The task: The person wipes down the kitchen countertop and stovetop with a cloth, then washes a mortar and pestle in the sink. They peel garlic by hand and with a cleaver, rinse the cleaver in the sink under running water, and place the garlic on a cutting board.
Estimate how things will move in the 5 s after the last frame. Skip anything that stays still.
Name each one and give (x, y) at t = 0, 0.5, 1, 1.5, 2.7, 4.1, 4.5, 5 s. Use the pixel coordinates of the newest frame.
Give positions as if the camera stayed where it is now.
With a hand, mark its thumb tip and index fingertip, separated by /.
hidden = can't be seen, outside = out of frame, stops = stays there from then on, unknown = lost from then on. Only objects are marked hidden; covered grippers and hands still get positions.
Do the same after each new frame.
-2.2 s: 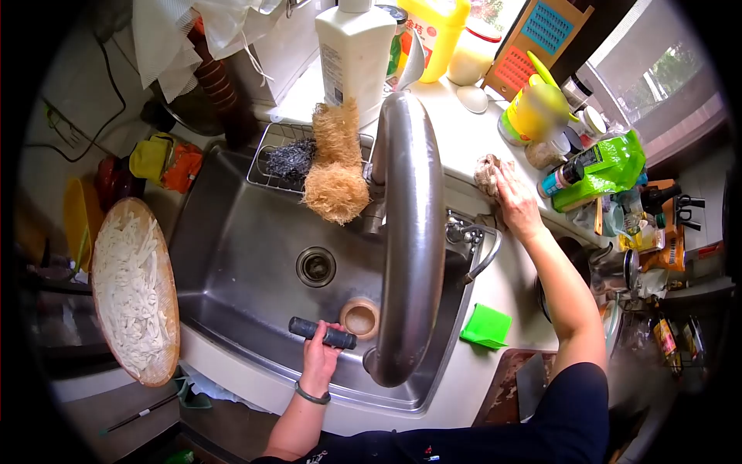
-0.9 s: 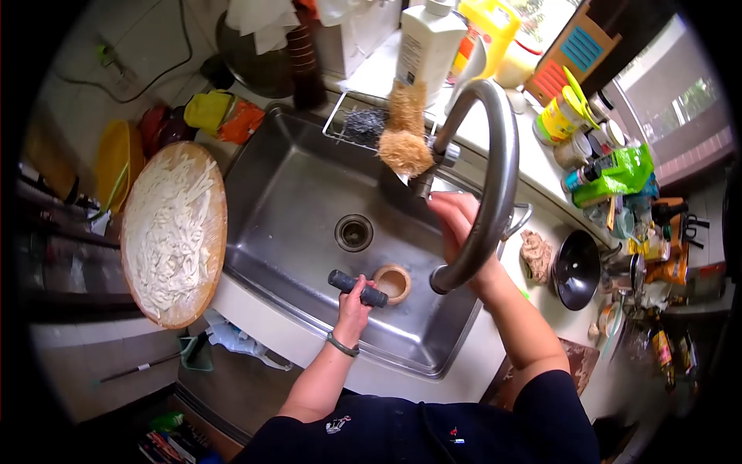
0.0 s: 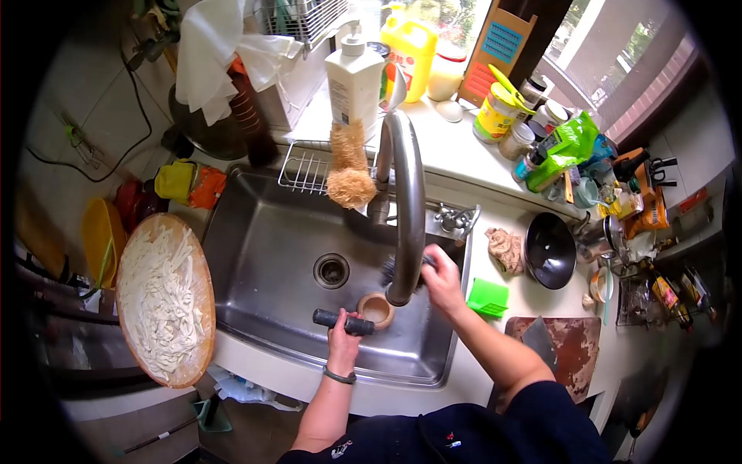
steel wool scrubber: (394, 270) (455, 153) (433, 159) (455, 159) hidden (441, 125) (462, 110) (450, 126)
right hand: (423, 263)/(419, 256) (456, 163)/(455, 145) (440, 164)/(429, 155) (458, 163)/(446, 154) (449, 162)/(436, 155) (444, 127)/(442, 121) (450, 117)/(455, 115) (445, 136)/(444, 127)

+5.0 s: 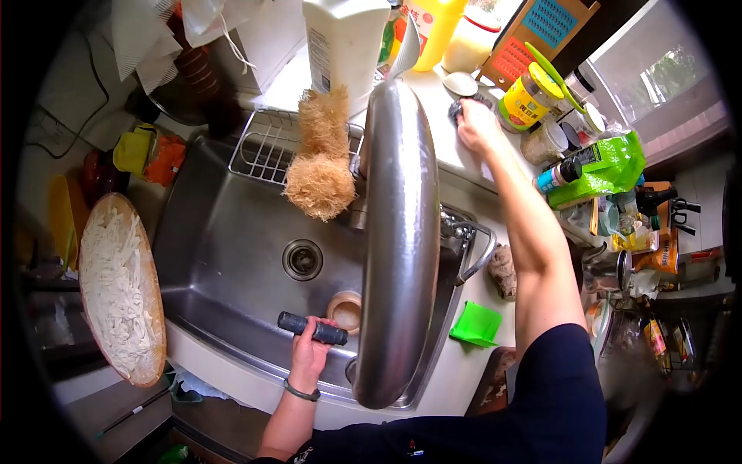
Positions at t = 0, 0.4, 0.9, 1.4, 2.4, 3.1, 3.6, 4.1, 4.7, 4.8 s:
steel wool scrubber: (466, 109) (411, 96) (412, 87) (431, 99) (404, 92) (420, 116) (418, 100) (406, 90) (407, 98) (408, 91)
right hand: (460, 121)/(459, 108) (413, 114)/(404, 103) (413, 111)/(398, 100) (432, 123)/(418, 110) (407, 109)/(393, 100) (422, 127)/(406, 116) (417, 133)/(397, 122) (403, 126)/(389, 118) (396, 129)/(386, 121) (400, 124)/(387, 114)

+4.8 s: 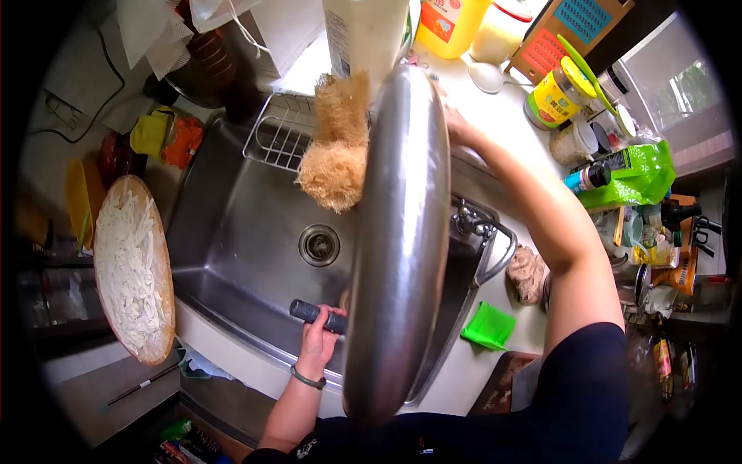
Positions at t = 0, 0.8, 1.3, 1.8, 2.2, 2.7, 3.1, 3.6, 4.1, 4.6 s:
dark grey stone pestle: (323, 318) (317, 316) (295, 312) (322, 319) (327, 324) stops
brownish wiping cloth: (527, 274) (527, 274) (527, 274) (527, 274) (527, 274) (527, 274) (527, 274) (527, 274) (527, 274) (504, 276)
steel wool scrubber: (434, 79) (443, 111) (491, 139) (540, 167) (492, 314) (483, 304) (287, 197) (279, 118) (285, 121) (285, 121)
right hand: (425, 112)/(411, 102) (450, 122)/(434, 110) (500, 158)/(492, 141) (555, 176)/(551, 156) (513, 324)/(515, 303) (496, 323)/(495, 304) (302, 228)/(265, 224) (270, 162)/(264, 150) (468, 333)/(466, 326) (505, 283)/(515, 276)

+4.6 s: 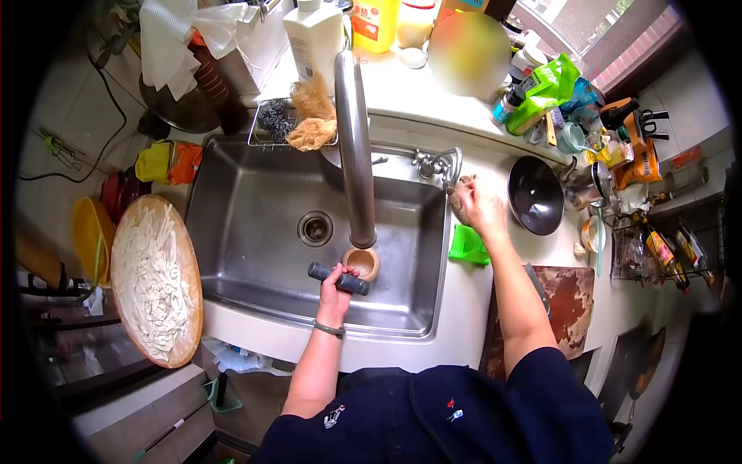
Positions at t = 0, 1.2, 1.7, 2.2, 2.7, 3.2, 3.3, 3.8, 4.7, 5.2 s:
dark grey stone pestle: (339, 278) (309, 264) (309, 266) (313, 264) (341, 276) (332, 275) (333, 275) (332, 276) (347, 277) (350, 279)
brownish wiping cloth: (465, 194) (429, 99) (406, 77) (387, 83) (384, 105) (428, 108) (425, 110) (397, 99) (402, 88) (443, 86)
white plastic ladle: (414, 57) (414, 57) (414, 57) (414, 57) (367, 53) (411, 56) (415, 55) (381, 50) (406, 53) (406, 53)
right hand: (464, 193)/(471, 187) (405, 61)/(434, 50) (387, 92)/(409, 69) (371, 84)/(381, 76) (362, 72)/(363, 75) (408, 71)/(410, 71) (411, 72)/(415, 73) (370, 61)/(369, 60) (401, 123)/(409, 90) (444, 110)/(451, 90)

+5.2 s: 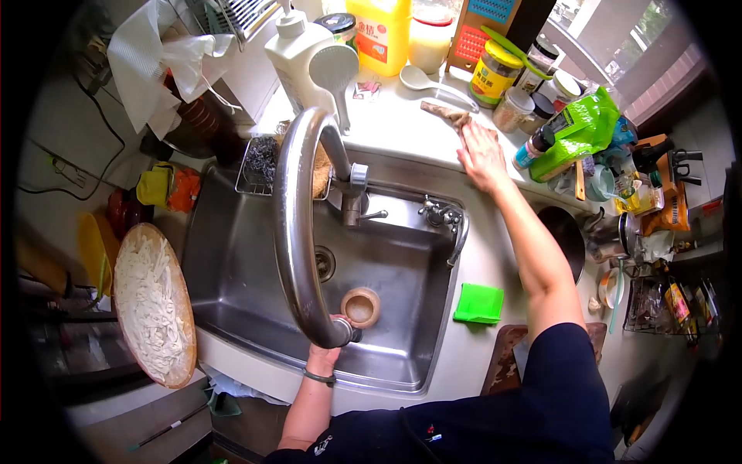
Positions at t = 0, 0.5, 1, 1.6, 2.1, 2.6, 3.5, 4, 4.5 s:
dark grey stone pestle: (343, 332) (327, 330) (327, 330) (330, 329) (327, 330) (326, 329) (329, 327) (327, 337) (323, 338)
brownish wiping cloth: (459, 119) (494, 166) (467, 149) (471, 164) (466, 170) (387, 180) (469, 220) (454, 244) (432, 188)
right hand: (459, 151)/(468, 127) (512, 185)/(510, 167) (481, 160)/(480, 151) (487, 172)/(488, 165) (467, 180)/(468, 162) (413, 190)/(387, 184) (470, 232)/(470, 223) (478, 242)/(474, 237) (430, 164)/(413, 181)

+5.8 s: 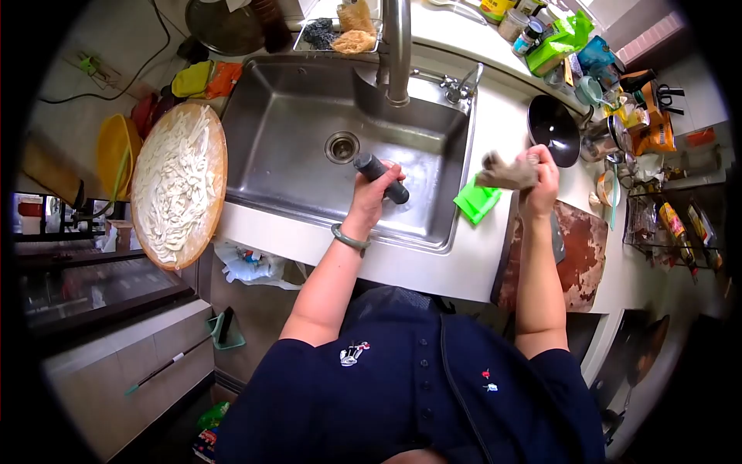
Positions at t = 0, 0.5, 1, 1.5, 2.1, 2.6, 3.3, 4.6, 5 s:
dark grey stone pestle: (380, 177) (392, 190) (380, 194) (373, 194) (451, 152) (429, 155) (396, 171) (371, 181) (364, 183)
brownish wiping cloth: (508, 173) (469, 235) (523, 105) (483, 38) (481, 110) (515, 157) (501, 69) (513, 54) (435, 28)
green plastic stand: (477, 201) (478, 194) (536, 62) (506, 12) (521, 126) (464, 142) (484, 36) (492, 29) (492, 29)
left hand: (398, 169)/(392, 171) (407, 179)/(401, 183) (389, 183)/(387, 184) (383, 183)/(382, 186) (468, 146)/(473, 134) (455, 156)/(451, 142) (413, 162)/(409, 157) (385, 169)/(382, 169) (378, 173)/(375, 172)
right hand: (530, 165)/(523, 158) (490, 202)/(499, 207) (540, 75)/(529, 75) (499, 15)/(491, 13) (520, 89)/(500, 88) (502, 127)/(493, 136) (497, 44)/(496, 44) (510, 35)/(518, 38) (428, 16)/(428, 14)

